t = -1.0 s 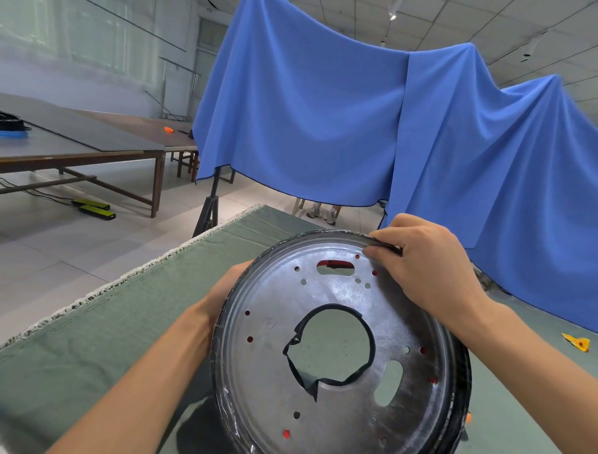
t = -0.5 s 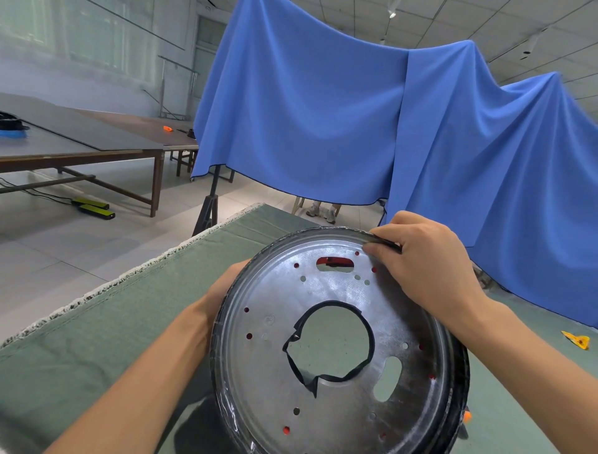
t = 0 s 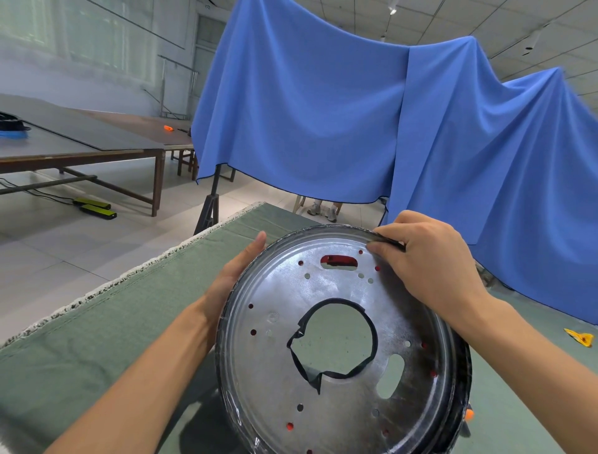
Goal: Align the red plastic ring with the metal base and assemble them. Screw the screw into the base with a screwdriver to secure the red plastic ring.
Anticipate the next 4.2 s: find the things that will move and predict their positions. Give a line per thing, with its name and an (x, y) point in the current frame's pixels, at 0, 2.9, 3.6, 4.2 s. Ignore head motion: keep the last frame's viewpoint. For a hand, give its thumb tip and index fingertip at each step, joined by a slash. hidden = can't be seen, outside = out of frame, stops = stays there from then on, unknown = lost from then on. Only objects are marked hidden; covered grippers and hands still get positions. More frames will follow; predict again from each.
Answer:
round perforated metal base: (341, 350) (348, 392) (346, 391) (333, 372)
red plastic ring: (339, 259) (367, 321) outside outside
left hand: (270, 232)/(303, 259) (297, 293)/(297, 307) (283, 322)/(285, 318) (359, 317)/(360, 304)
right hand: (368, 240)/(368, 239) (366, 312)/(372, 317) (367, 302)/(371, 294) (441, 338)/(440, 342)

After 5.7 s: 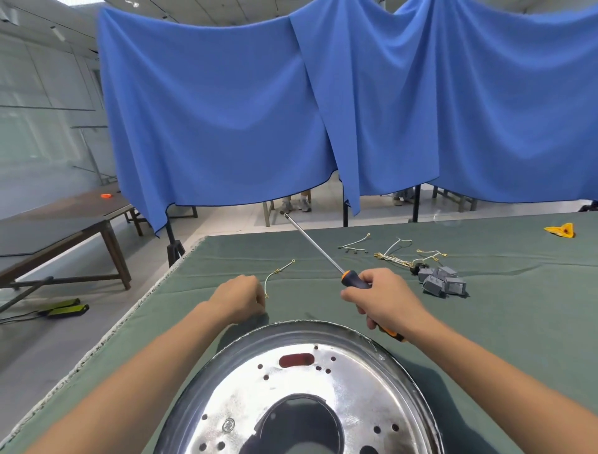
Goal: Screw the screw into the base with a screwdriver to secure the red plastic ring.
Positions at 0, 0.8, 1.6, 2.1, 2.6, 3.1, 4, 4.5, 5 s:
round perforated metal base: (299, 421) (299, 421) (299, 421) (299, 421) (299, 421) (305, 428) (310, 428) stops
black and orange screwdriver: (350, 278) (419, 368) outside hidden hidden hidden hidden hidden (262, 376)
small dark screw: hidden (241, 237) (212, 272) (204, 260) (265, 282) (270, 307) (276, 309) (291, 358) (295, 364)
left hand: (258, 310)/(261, 313) (238, 242)/(247, 242) (211, 268)/(221, 268) (240, 264)/(260, 275) (277, 269)/(288, 278) (278, 350)/(276, 311) (297, 345)/(292, 314) (301, 350)/(293, 316) (295, 348)/(293, 319)
right hand: (344, 292)/(357, 298) (346, 315)/(375, 323) (331, 350)/(380, 359) (344, 340)/(331, 348) (303, 289)/(300, 260) (332, 232)/(351, 258) (342, 213)/(368, 247) (351, 236)/(381, 254) (349, 244)/(377, 262)

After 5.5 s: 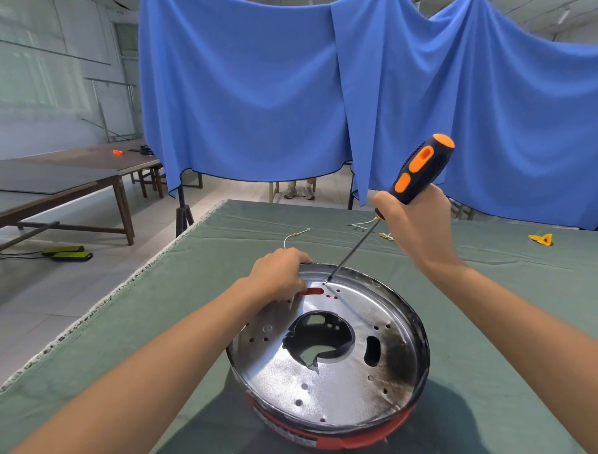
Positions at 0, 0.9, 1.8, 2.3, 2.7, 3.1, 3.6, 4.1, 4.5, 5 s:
round perforated metal base: (326, 345) (326, 346) (328, 345) (329, 344) (328, 343) (329, 341) (328, 340) (334, 332) (344, 322) (332, 332)
black and orange screwdriver: (392, 200) (392, 197) (374, 194) (362, 191) (346, 185) (339, 185) (336, 187) (333, 188) (330, 187) (324, 189)
small dark screw: (329, 280) (329, 277) (324, 280) (323, 280) (323, 280) (323, 280) (323, 281) (322, 281) (320, 283) (318, 287)
left hand: (322, 286)/(314, 267) (316, 282)/(314, 262) (311, 282)/(314, 264) (311, 283)/(314, 265) (309, 279)/(310, 258) (266, 270)/(258, 279) (253, 278)/(254, 286) (253, 276)/(257, 286) (262, 272)/(260, 281) (257, 273)/(259, 284)
right hand: (382, 199)/(400, 213) (379, 196)/(398, 211) (363, 197)/(385, 207) (348, 194)/(373, 200) (325, 186)/(346, 198) (328, 189)/(331, 204) (328, 191)/(329, 206) (324, 191)/(325, 205) (320, 191)/(322, 205) (316, 193)/(317, 206)

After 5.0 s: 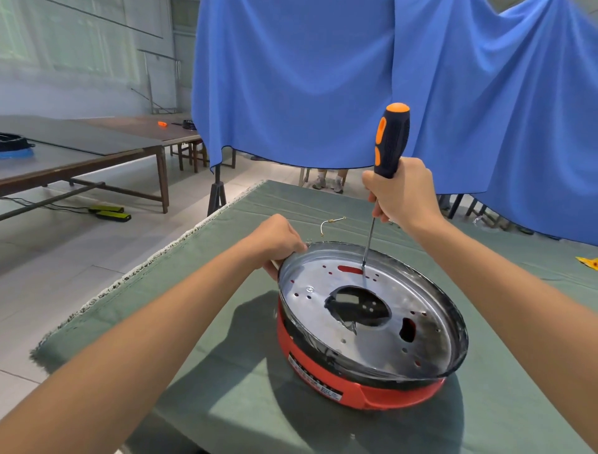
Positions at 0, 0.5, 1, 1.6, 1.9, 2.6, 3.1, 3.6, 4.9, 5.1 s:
round perforated metal base: (369, 313) (361, 315) (354, 324) (353, 324) (352, 325) (351, 324) (357, 313) stops
black and orange screwdriver: (383, 175) (383, 177) (380, 175) (383, 178) (383, 178) (383, 179) (392, 179) (404, 179) (399, 181) (400, 182)
small dark screw: (363, 268) (366, 268) (371, 267) (374, 262) stops
left hand: (303, 248)/(303, 259) (298, 246)/(300, 258) (300, 254)/(297, 260) (296, 253)/(295, 255) (298, 252)/(296, 256) (300, 253)/(300, 256) (349, 232)/(358, 226) (382, 228)/(384, 233) (386, 221)/(383, 227) (379, 221)/(382, 232)
right hand: (374, 178)/(374, 191) (375, 177)/(375, 189) (370, 175)/(387, 186) (371, 174)/(391, 185) (371, 173)/(393, 186) (372, 174)/(391, 186) (381, 174)/(391, 189) (393, 157)/(406, 166) (385, 158)/(411, 154) (384, 158)/(399, 153)

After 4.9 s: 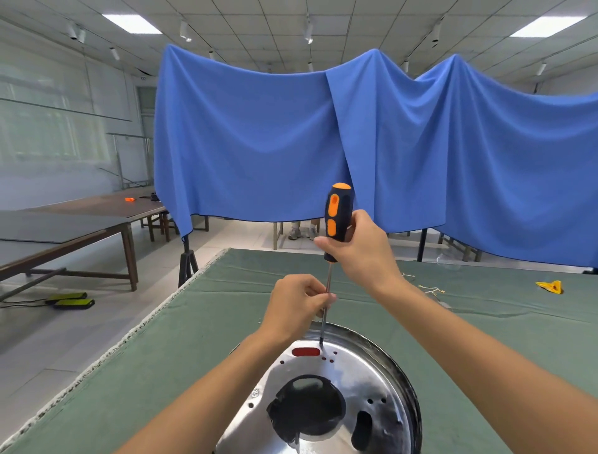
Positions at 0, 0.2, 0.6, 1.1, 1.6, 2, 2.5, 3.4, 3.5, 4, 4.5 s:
black and orange screwdriver: (332, 255) (333, 256) (322, 256) (329, 258) (328, 261) (330, 258) (325, 257) (354, 229) (358, 212) (328, 282) (319, 289)
left hand: (332, 292)/(330, 299) (326, 293)/(331, 304) (326, 290)/(331, 297) (327, 289)/(333, 294) (328, 305)/(327, 310) (328, 313)/(326, 323) (326, 314)/(327, 321) (320, 307)/(319, 323) (309, 290)/(314, 301) (250, 316)/(254, 313) (264, 315)/(262, 317)
right hand: (314, 235)/(337, 228) (313, 234)/(327, 228) (304, 231)/(314, 226) (309, 229)/(331, 223) (304, 231)/(338, 220) (306, 226)/(343, 217) (311, 235)/(331, 225) (349, 201)/(358, 206) (361, 206)/(345, 201) (326, 302)/(318, 277) (317, 314)/(322, 293)

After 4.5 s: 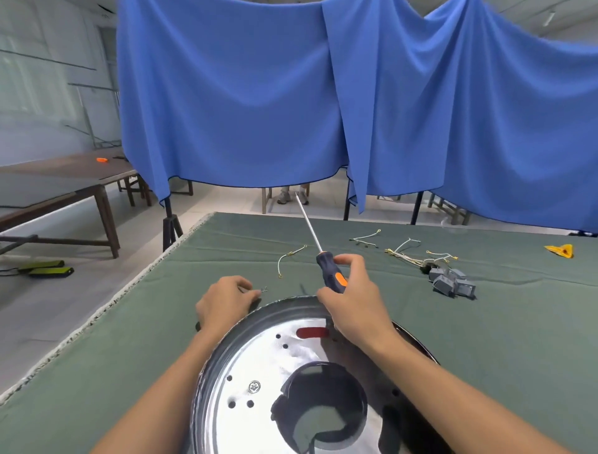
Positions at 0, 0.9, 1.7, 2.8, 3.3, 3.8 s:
black and orange screwdriver: (326, 260) (287, 298) (290, 306) (292, 291) (330, 225) (383, 230)
small dark screw: (263, 290) (206, 263) (204, 271) (206, 279) (205, 259) (256, 314)
left hand: (259, 288)/(256, 291) (204, 267)/(210, 262) (207, 269)/(215, 265) (212, 273)/(219, 271) (210, 256)/(226, 258) (234, 370)/(238, 379)
right hand: (324, 290)/(329, 265) (301, 322)/(282, 292) (301, 320)/(287, 307) (326, 285)/(312, 287) (328, 207)/(340, 209) (384, 209)/(387, 220)

